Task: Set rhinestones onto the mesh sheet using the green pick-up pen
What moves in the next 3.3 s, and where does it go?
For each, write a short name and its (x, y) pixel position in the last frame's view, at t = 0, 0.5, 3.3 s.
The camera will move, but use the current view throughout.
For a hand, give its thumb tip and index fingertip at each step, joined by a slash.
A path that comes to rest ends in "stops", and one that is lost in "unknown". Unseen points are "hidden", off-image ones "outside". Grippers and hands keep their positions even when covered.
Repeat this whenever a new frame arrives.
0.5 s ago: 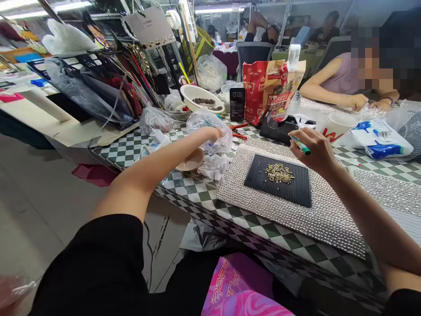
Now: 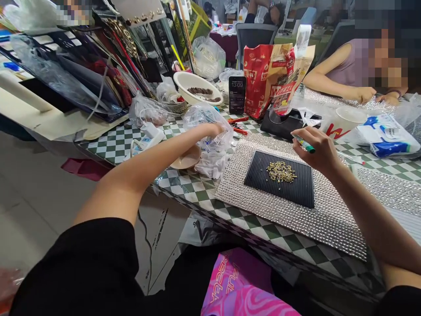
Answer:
green pick-up pen: (303, 143) (311, 139) (278, 137)
clear plastic bag with blue print: (207, 127) hidden (223, 138)
right hand: (296, 143)/(290, 137) (291, 142)/(288, 140) (271, 140)/(271, 140)

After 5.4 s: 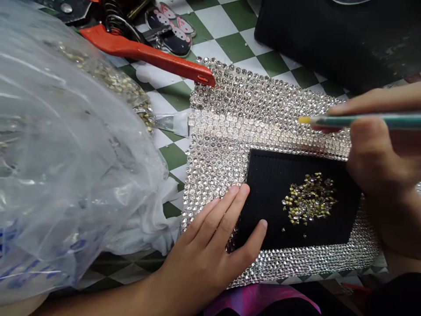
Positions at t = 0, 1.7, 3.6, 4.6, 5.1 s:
green pick-up pen: (375, 122) (367, 145) (409, 226) (286, 251) (297, 238)
pile of loose gold and silver rhinestones: (310, 198) (310, 198) (310, 198) (319, 194) (299, 191)
left hand: (244, 238)/(264, 223) (244, 239)/(264, 222) (242, 238)/(264, 222) (246, 240)/(255, 216) (246, 239)/(256, 215)
right hand: (342, 125)/(335, 112) (315, 147)/(312, 136) (337, 236)/(336, 214) (252, 290)/(268, 227) (260, 256)/(285, 217)

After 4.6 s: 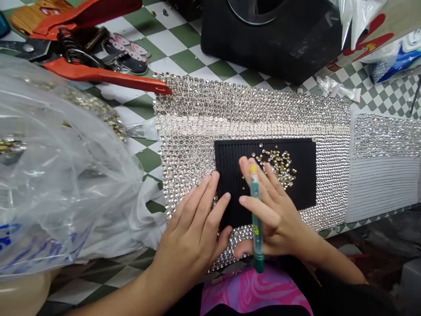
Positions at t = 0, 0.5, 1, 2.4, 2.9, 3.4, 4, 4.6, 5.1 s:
green pick-up pen: (257, 218) (269, 209) (242, 227) (272, 244) (293, 229) (325, 207) (326, 208) (321, 210) (294, 118)
pile of loose gold and silver rhinestones: (276, 168) (267, 171) (273, 170) (268, 171) (265, 178) stops
right hand: (234, 256)/(239, 202) (243, 232)/(257, 194) (221, 264)/(229, 203) (254, 254)/(257, 232) unknown

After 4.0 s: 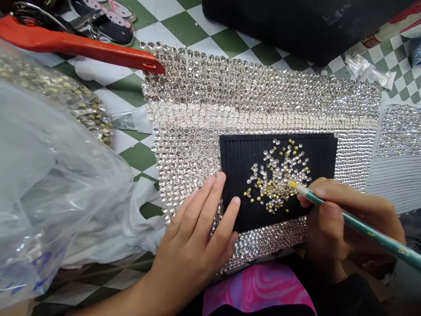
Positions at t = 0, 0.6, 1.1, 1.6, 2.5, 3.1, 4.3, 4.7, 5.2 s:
green pick-up pen: (359, 225) (354, 228) (339, 107) (317, 104) (319, 99) (321, 96) (349, 174) (344, 142) (294, 92)
right hand: (321, 205)/(318, 195) (305, 207)/(307, 191) (297, 94)/(286, 92) (250, 113)/(256, 114) unknown

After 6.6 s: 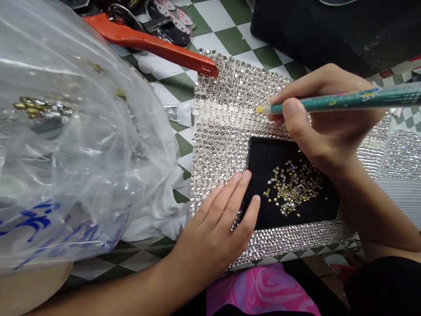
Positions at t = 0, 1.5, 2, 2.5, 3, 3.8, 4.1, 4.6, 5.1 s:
green pick-up pen: (345, 101) (377, 148) (375, 154) (338, 91) (353, 95) (364, 178) (349, 107) (324, 115) (365, 181)
right hand: (283, 108)/(275, 109) (338, 142)/(332, 139) (339, 142)/(332, 145) (275, 92)/(266, 108) (296, 96)/(286, 109) (317, 162)/(309, 159) (292, 108)/(280, 113) (264, 108)/(257, 116) (326, 167)/(320, 161)

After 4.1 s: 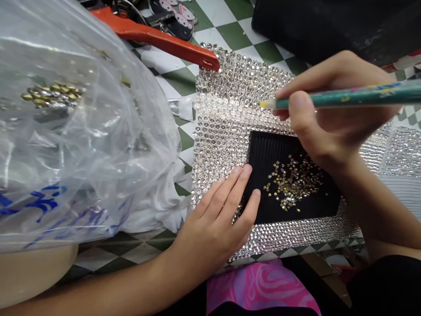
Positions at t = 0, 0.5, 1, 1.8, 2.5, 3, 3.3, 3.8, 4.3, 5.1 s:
green pick-up pen: (349, 97) (323, 106) (365, 174) (359, 112) (342, 101) (351, 196) (353, 196) (365, 166) (321, 84) (356, 97)
right hand: (292, 99)/(280, 106) (264, 100)/(258, 108) (327, 161)/(320, 155) (304, 117)/(291, 112) (291, 98)/(274, 103) (308, 179)/(301, 172) (308, 180)/(304, 171) (325, 151)/(321, 141) (261, 89)/(249, 101) (307, 105)/(290, 95)

